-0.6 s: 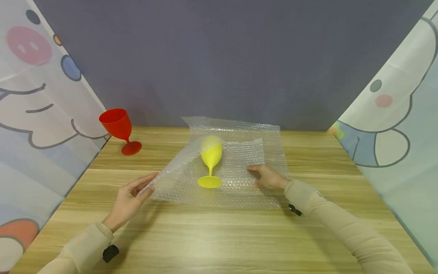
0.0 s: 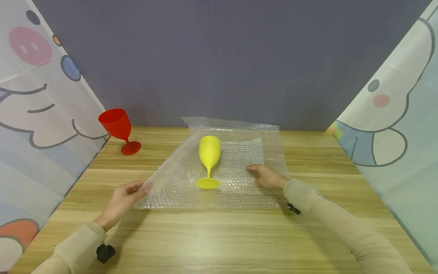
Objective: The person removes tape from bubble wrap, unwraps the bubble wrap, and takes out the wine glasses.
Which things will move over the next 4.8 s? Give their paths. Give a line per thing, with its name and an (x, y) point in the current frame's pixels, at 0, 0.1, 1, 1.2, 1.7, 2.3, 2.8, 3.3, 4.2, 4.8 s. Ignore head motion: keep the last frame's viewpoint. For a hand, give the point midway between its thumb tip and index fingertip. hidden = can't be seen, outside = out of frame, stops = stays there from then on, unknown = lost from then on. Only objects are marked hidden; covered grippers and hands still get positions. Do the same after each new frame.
left hand: (142, 189) (142, 190) (139, 186) (143, 177) (182, 152) (203, 149) (207, 147) stops

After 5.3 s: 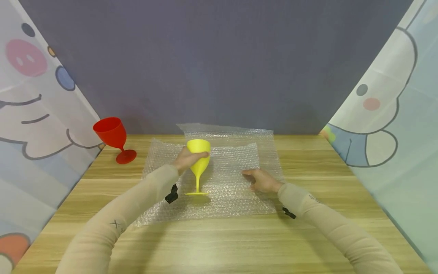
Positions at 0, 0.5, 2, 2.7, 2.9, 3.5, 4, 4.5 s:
yellow plastic wine glass: (198, 162) (197, 164) (171, 156) (144, 151) (138, 150) (112, 148) (99, 154) (94, 159)
left hand: (201, 153) (200, 153) (168, 144) (136, 139) (128, 138) (99, 137) (84, 144) (80, 150)

